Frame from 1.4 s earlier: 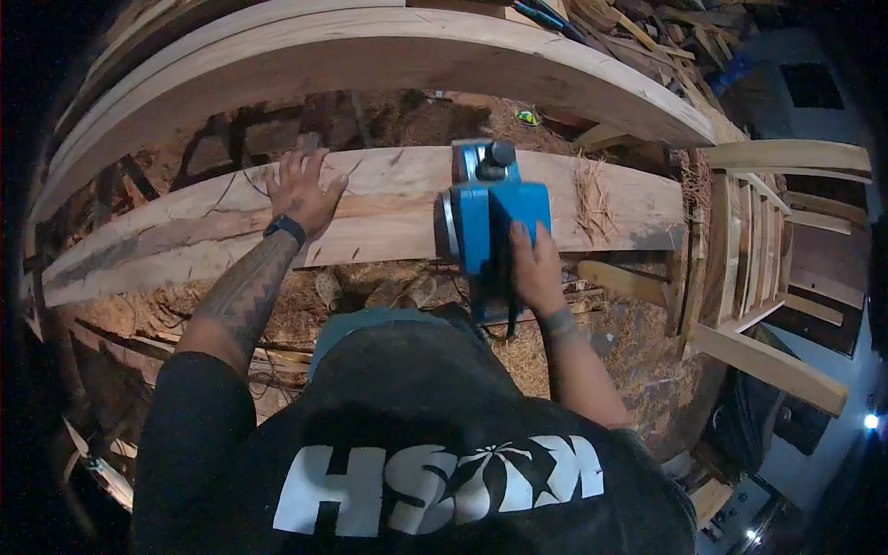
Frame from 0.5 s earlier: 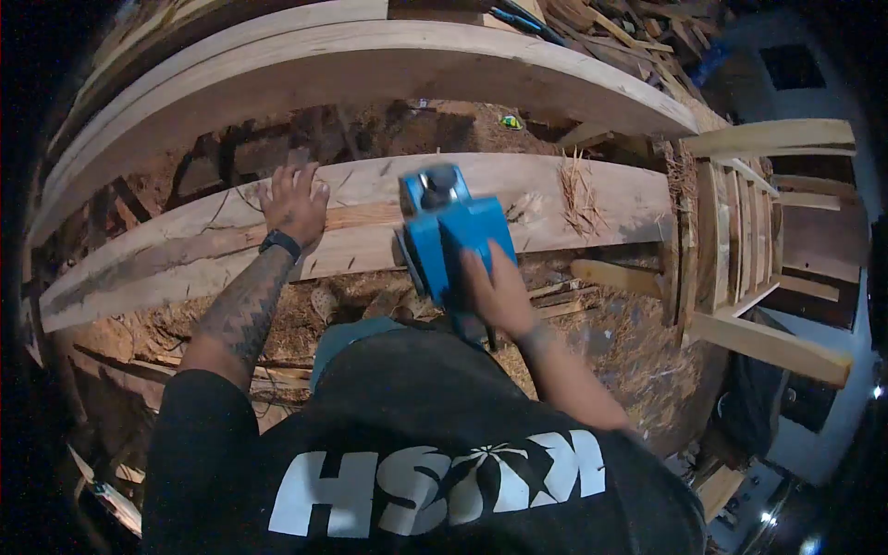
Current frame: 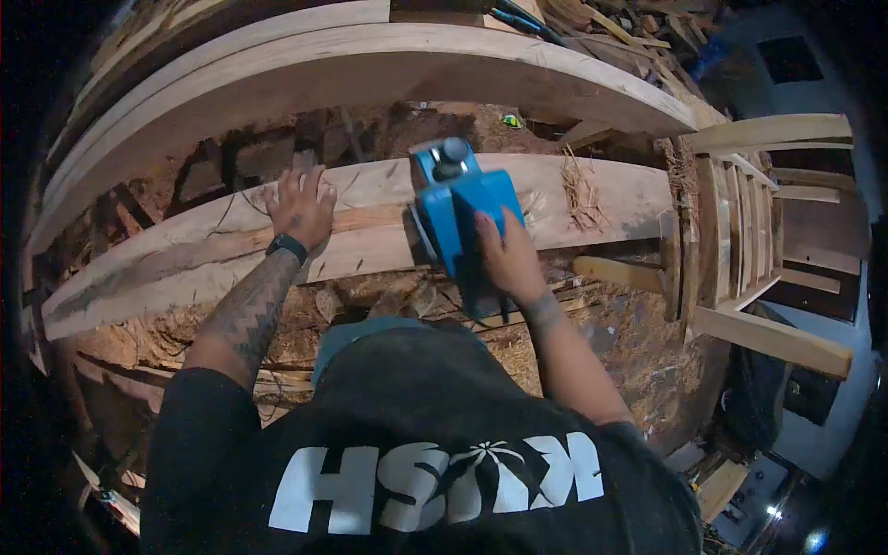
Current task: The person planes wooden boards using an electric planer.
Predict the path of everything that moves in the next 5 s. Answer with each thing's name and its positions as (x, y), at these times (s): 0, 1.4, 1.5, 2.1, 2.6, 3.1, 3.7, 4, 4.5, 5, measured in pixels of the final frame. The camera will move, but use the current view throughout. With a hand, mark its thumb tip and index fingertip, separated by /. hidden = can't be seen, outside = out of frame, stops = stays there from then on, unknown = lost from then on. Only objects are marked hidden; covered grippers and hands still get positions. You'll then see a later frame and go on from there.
blue electric planer: (466, 219) (549, 252) (547, 223) (555, 221) (538, 246) (529, 260) (493, 260) (488, 284) (550, 324) (659, 332)
left hand: (331, 192)/(318, 168) (335, 192)/(320, 167) (334, 191)/(319, 167) (334, 193)/(319, 167) (336, 193)/(318, 168) (336, 192)/(318, 168) (334, 193)/(317, 168) (335, 193)/(319, 166) (333, 191)/(317, 161) (588, 256)/(607, 234)
right hand: (483, 218)/(486, 220) (577, 255)/(577, 252) (573, 218)/(575, 212) (579, 212)/(581, 216) (563, 254)/(564, 254) (553, 263)/(547, 261) (515, 266)/(524, 251) (503, 290)/(502, 289) (578, 328)/(573, 336) (667, 335)/(661, 341)

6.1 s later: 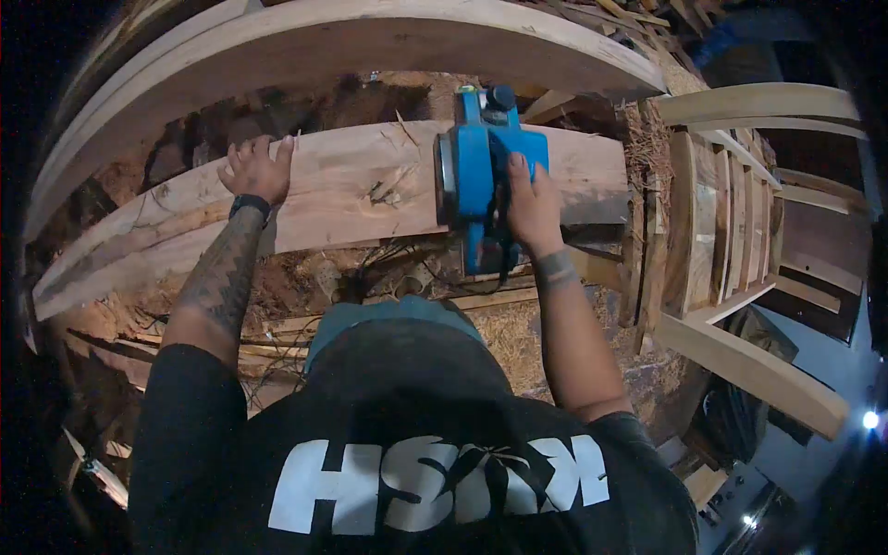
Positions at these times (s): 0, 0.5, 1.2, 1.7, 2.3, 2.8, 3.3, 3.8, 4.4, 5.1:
blue electric planer: (490, 172) (474, 172) (453, 183) (420, 171) (387, 161) (378, 177) (473, 227) (511, 264) (561, 237) (590, 243)
left hand: (288, 142)/(265, 140) (289, 144)/(266, 141) (288, 143)/(264, 139) (290, 146)/(264, 141) (288, 145)/(264, 143) (288, 145)/(264, 142) (289, 144)/(265, 141) (290, 146)/(265, 139) (450, 185)/(440, 128) (450, 186)/(444, 128)
right hand: (514, 159)/(515, 178) (502, 158)/(509, 173) (477, 178)/(484, 189) (442, 156)/(448, 171) (399, 160)/(412, 168) (382, 173)/(402, 180) (499, 232)/(507, 229) (534, 270)/(532, 269) (585, 243)/(583, 244) (615, 252)/(608, 251)

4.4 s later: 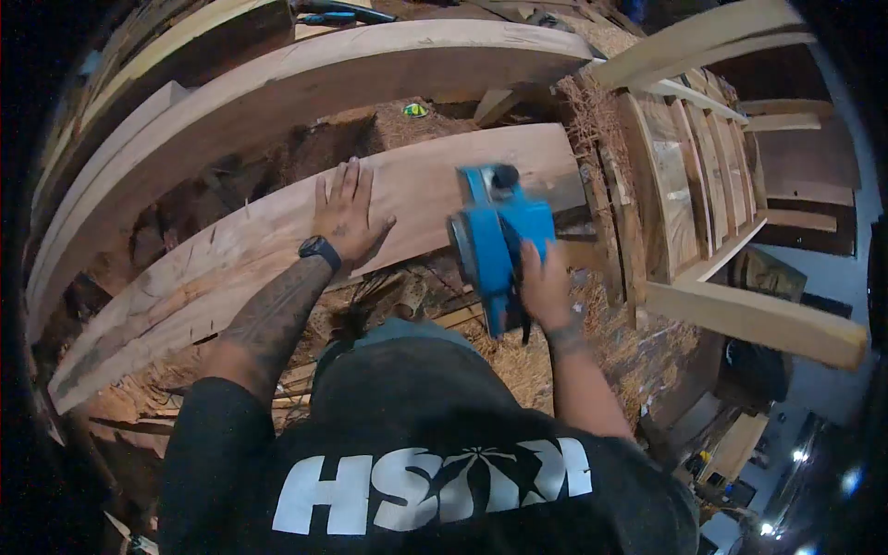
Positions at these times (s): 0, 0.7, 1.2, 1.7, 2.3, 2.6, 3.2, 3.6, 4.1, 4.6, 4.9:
blue electric planer: (502, 241) (538, 238) (549, 190) (561, 152) (574, 152) (581, 208) (583, 194) (579, 171) (550, 224) (559, 234) (528, 175)
right hand: (525, 242)/(530, 241) (565, 241)/(561, 240) (578, 183)/(574, 195) (586, 139)/(576, 157) (605, 135)/(596, 156) (610, 201)/(599, 212) (614, 184)/(603, 201) (609, 156)/(602, 167) (578, 230)/(573, 231) (571, 228)/(560, 245) (549, 171)/(543, 195)

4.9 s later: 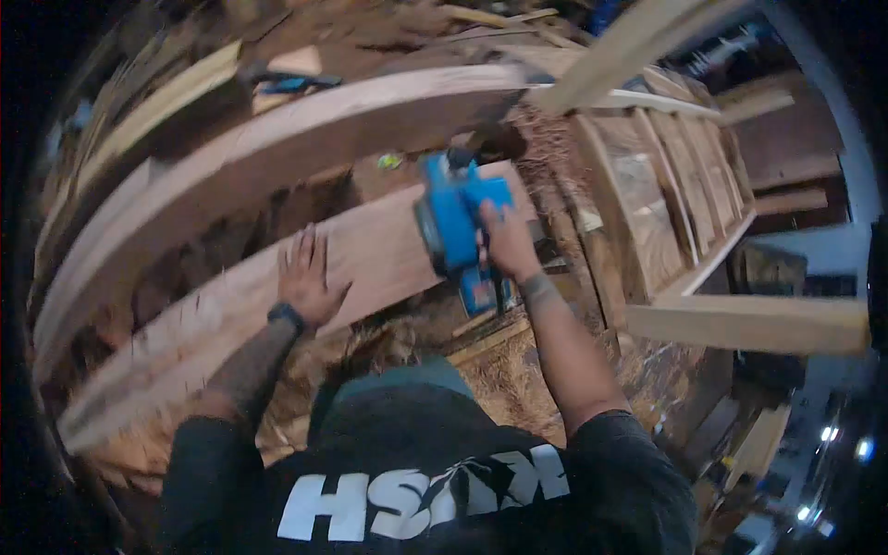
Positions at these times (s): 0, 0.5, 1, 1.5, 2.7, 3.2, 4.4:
blue electric planer: (465, 222) (446, 259) (493, 280) (425, 278) (225, 381) (183, 361) (193, 357)
left hand: (344, 282)/(318, 234) (338, 275)/(317, 232) (340, 277)/(318, 232) (326, 272)/(309, 237) (140, 346)/(126, 337) stops
right hand: (483, 216)/(485, 239) (465, 258)/(473, 258) (521, 282)/(523, 280) (452, 273)/(451, 270) (231, 389)/(241, 376) (185, 363)/(192, 354) (189, 353)/(208, 353)

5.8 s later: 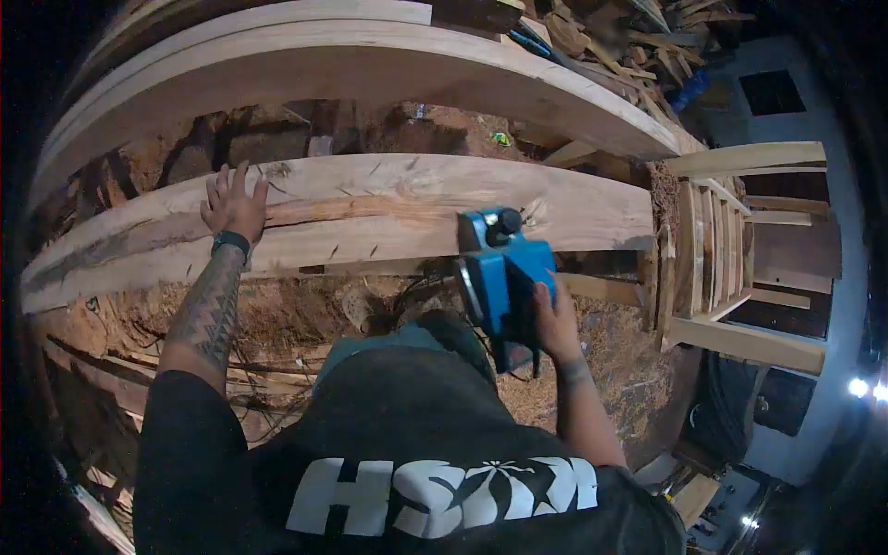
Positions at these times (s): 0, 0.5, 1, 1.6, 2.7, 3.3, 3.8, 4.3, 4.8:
blue electric planer: (505, 282) (526, 294) (509, 269) (451, 235) (449, 182) (476, 180) (496, 236) (523, 276) (538, 239)
right hand: (536, 283)/(543, 270) (562, 303)/(564, 288) (538, 287)/(533, 287) (473, 247)/(468, 245) (471, 179)/(468, 190) (507, 184)/(500, 196) (532, 237)/(523, 241) (555, 280)/(549, 281) (577, 244)/(568, 246)

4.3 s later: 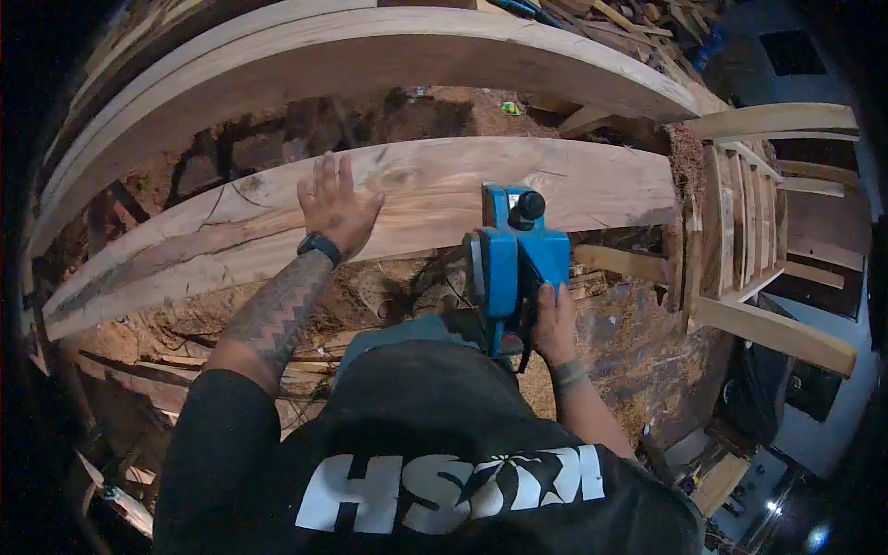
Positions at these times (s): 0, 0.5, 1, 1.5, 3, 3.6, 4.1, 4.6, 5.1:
blue electric planer: (518, 264) (544, 222) (557, 167) (565, 264) (398, 228) (411, 223) stops
left hand: (377, 197)/(343, 156) (376, 197)/(343, 156) (375, 197)/(341, 157) (565, 214)/(556, 194) (332, 202)/(310, 201) (328, 205)/(299, 211) (400, 333)/(388, 331) (475, 279)/(474, 251) outside/(730, 550)
right hand: (541, 275)/(538, 274) (568, 230)/(561, 232) (578, 159)/(567, 167) (585, 266)/(579, 269) (568, 217)/(568, 213) (543, 269)/(536, 260) (567, 159)/(580, 133) (562, 161)/(577, 136) (559, 157)/(574, 135)

